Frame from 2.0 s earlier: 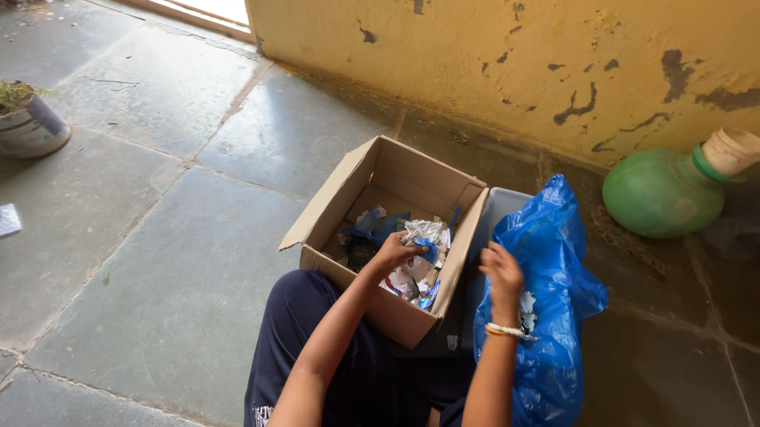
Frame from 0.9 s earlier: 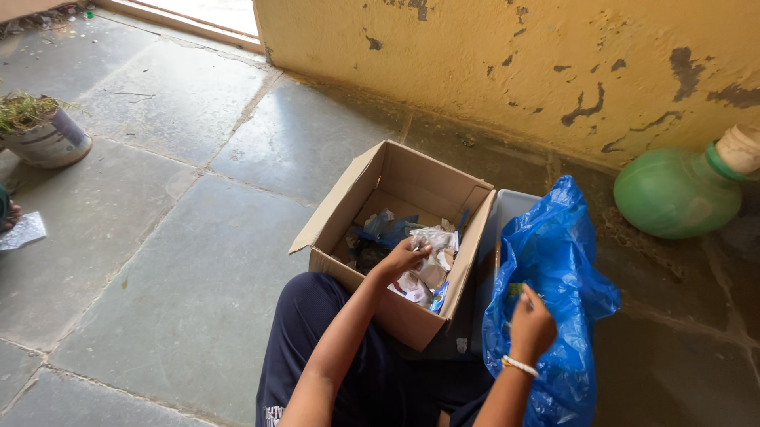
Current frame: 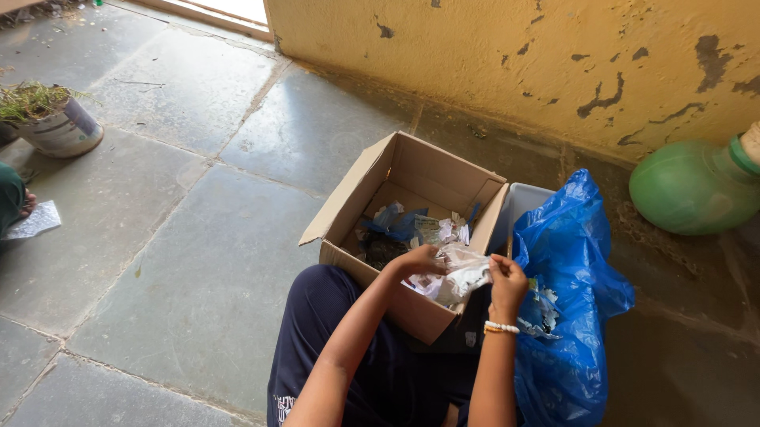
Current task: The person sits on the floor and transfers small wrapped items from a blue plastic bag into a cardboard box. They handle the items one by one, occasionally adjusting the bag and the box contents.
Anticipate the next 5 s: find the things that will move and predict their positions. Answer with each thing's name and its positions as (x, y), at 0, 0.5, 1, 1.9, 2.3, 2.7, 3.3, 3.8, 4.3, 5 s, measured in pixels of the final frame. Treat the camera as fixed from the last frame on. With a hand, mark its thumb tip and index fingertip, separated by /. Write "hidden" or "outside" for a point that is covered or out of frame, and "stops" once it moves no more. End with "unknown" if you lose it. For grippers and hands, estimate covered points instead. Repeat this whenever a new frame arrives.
clear plastic wrapper with torn white edge: (464, 270) (473, 259) (562, 271) (542, 300) (536, 310) stops
small clear plastic piece: hidden hidden hidden hidden hidden hidden hidden (440, 260) (487, 244) hidden
bunch of blue plastic and white paper scraps: hidden hidden hidden hidden hidden hidden hidden (448, 233) (423, 221) (436, 224)
left hand: (450, 273)/(442, 257) (437, 276)/(437, 270) (423, 270)/(426, 268) (433, 268)/(424, 270) (426, 247)/(424, 250) (439, 217)/(432, 203) (455, 259)/(452, 269) (438, 255)/(450, 245) (427, 243)/(430, 228) (443, 250)/(443, 238)
right hand: (491, 259)/(493, 256) (514, 240)/(516, 237) (611, 292)/(612, 285) (525, 276)/(521, 258) (431, 273)/(433, 267) (437, 267)/(438, 276) (432, 277)/(438, 284) (439, 267)/(444, 270) (496, 254)/(498, 245) (481, 259)/(503, 245)

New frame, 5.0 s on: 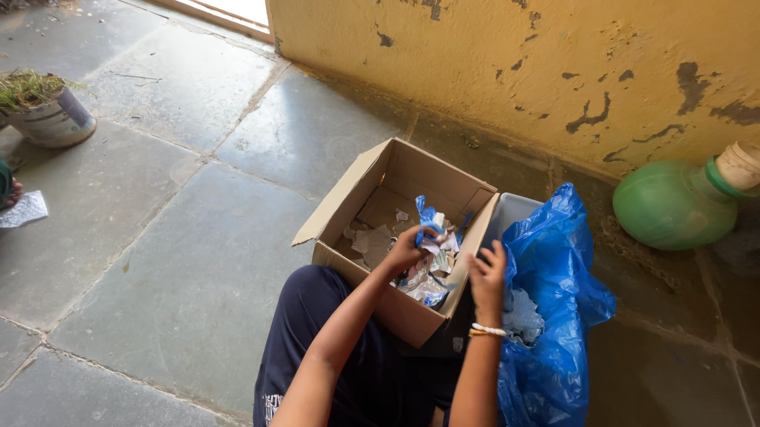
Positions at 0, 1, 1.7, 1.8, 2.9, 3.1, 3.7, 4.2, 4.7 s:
bunch of blue plastic and white paper scraps: (429, 224) (427, 228) (416, 228) (412, 224) (397, 227) (398, 227) (400, 227) (405, 228) (399, 228)
narrow white scrap: hidden (554, 300) (523, 321) (523, 321) hidden hidden hidden hidden hidden
red wrapper: hidden hidden (426, 252) (421, 253) (528, 298) (515, 316) stops
left hand: (435, 250)/(435, 238) (433, 251)/(436, 237) (427, 233)/(424, 228) (421, 229)/(418, 227) (400, 222)/(398, 222) (402, 223)/(399, 222) (406, 224)/(402, 222) (412, 228)/(409, 228) (406, 227)/(402, 226)
right hand: (471, 259)/(492, 246) (564, 311)/(569, 303) (421, 258)/(431, 247) (432, 255)/(433, 250) (560, 294)/(563, 299) (576, 291)/(572, 297) (507, 310)/(511, 312) (522, 273)/(528, 268) (409, 260)/(415, 257)

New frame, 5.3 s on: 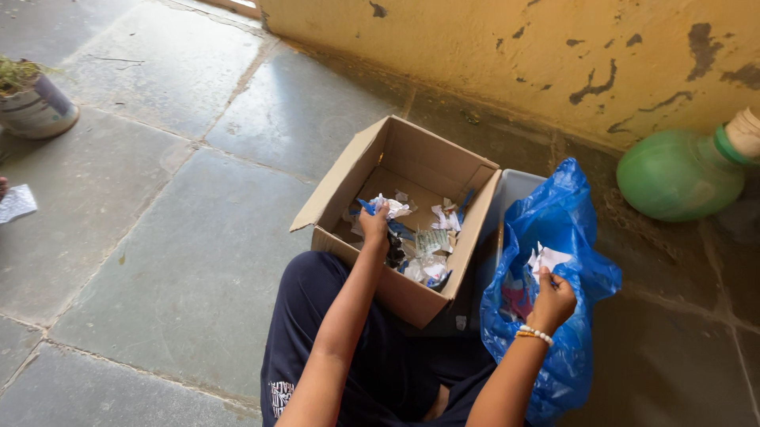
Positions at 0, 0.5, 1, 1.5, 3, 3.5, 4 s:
bunch of blue plastic and white paper scraps: (385, 206) (386, 209) (397, 208) (390, 205) (408, 210) (397, 208) (405, 216)
left hand: (387, 202)/(381, 201) (389, 205)/(383, 204) (402, 206)/(396, 204) (394, 201)/(389, 199) (418, 211)/(415, 210) (408, 207)/(405, 209) (412, 211)/(411, 214)
right hand: (539, 268)/(544, 273) (569, 279)/(579, 275) (486, 243)/(490, 234) (408, 241)/(410, 236) (433, 237)/(435, 224) (491, 245)/(502, 228) (420, 240)/(422, 223)

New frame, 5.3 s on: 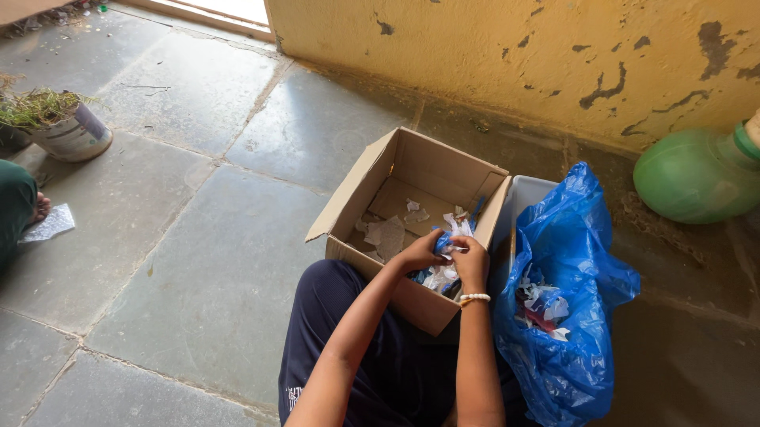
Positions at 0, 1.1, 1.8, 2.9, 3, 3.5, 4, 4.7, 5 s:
bunch of blue plastic and white paper scraps: (446, 242) (445, 246) (432, 236) (442, 229) (441, 229) (451, 240) hidden hidden hidden
crumpled blue plastic scrap: (444, 242) (446, 247) (558, 268) (545, 303) (545, 303) hidden hidden hidden hidden
crumpled white paper: hidden hidden hidden (459, 243) (471, 251) (551, 297) (551, 297) (551, 297) hidden
small blue plastic scrap: hidden hidden hidden hidden hidden (452, 240) (457, 238) (466, 242) (542, 250)
left hand: (450, 266)/(446, 236) (449, 262)/(448, 245) (444, 255)/(445, 247) (450, 256)/(450, 239) (449, 253)/(448, 240) (448, 260)/(449, 257) (448, 262)/(450, 263) (454, 259)/(459, 260) (447, 251)/(453, 253)
right hand: (449, 250)/(454, 239) (436, 251)/(445, 239) (581, 274)/(584, 266) (453, 246)/(459, 239) (471, 246)/(477, 241) (473, 247)/(485, 234) (479, 228)/(478, 223) (466, 246)/(470, 252) (545, 254)/(559, 257)

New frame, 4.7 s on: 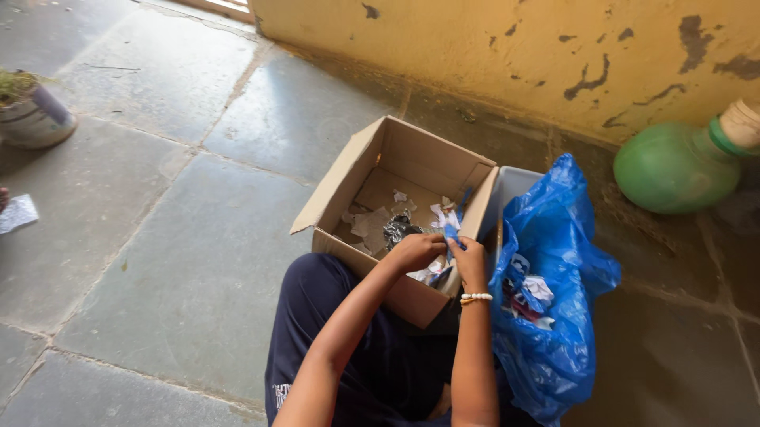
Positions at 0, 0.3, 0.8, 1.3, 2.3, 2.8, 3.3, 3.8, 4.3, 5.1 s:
small blue plastic scrap: (452, 235) (526, 244) hidden hidden hidden hidden hidden hidden hidden hidden
crumpled black plastic wrapper: (400, 229) (400, 229) (400, 229) (400, 229) (409, 250) (459, 238) hidden hidden hidden hidden
translucent blue plastic piece: hidden hidden hidden hidden (424, 214) (412, 195) (414, 199) (446, 216) (512, 247) hidden
left hand: (440, 252)/(445, 253) (434, 243)/(439, 246) (433, 239)/(434, 240) (431, 237)/(434, 238) (424, 217)/(420, 202) (406, 205)/(405, 205) (408, 209)/(406, 206) (426, 227)/(427, 222) (426, 227)/(434, 225) (440, 250)/(442, 230)
right hand: (452, 238)/(455, 245) (529, 248)/(542, 251) (532, 257)/(547, 248) (528, 266)/(528, 263) (435, 232)/(434, 222) (501, 235)/(500, 224) (522, 293)/(513, 286) (464, 231)/(476, 208) (519, 250)/(521, 241) (449, 244)/(449, 233)

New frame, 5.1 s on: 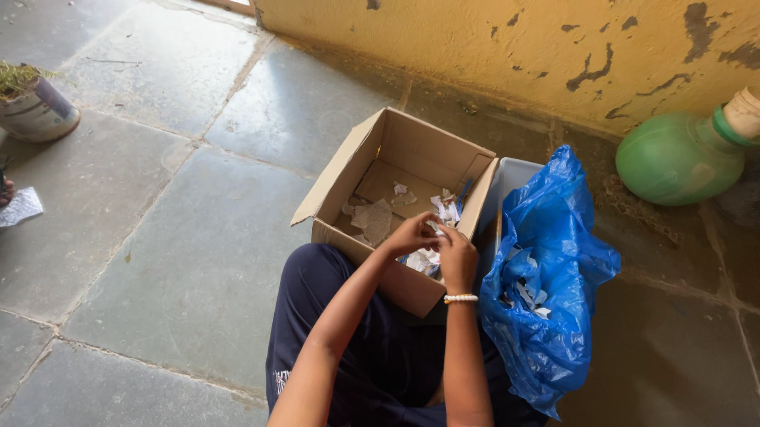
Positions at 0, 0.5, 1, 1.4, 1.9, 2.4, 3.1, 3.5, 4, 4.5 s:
folded white paper strip: hidden hidden hidden hidden hidden hidden (445, 228) (456, 223) (519, 262) (524, 274)
bunch of paper scraps and clear printed plastic: hidden (439, 227) (441, 219) (446, 223) (421, 248) (397, 254) (427, 218) (402, 211) (398, 210) (392, 211)
left hand: (439, 242)/(440, 222) (437, 217)/(430, 204) (468, 204)/(462, 176) (465, 216)/(465, 189) (417, 253)/(420, 237) (424, 251)/(428, 240) (431, 231)/(437, 222) (407, 200)/(409, 206) (398, 196)/(401, 201) (387, 196)/(392, 199)
right hand: (446, 236)/(446, 225) (466, 243)/(472, 231) (425, 247)/(430, 243) (435, 247)/(435, 245) (422, 245)/(436, 242) (426, 243)/(432, 242) (434, 233)/(445, 219) (467, 227)/(472, 223) (517, 265)/(519, 243) (399, 237)/(407, 221)

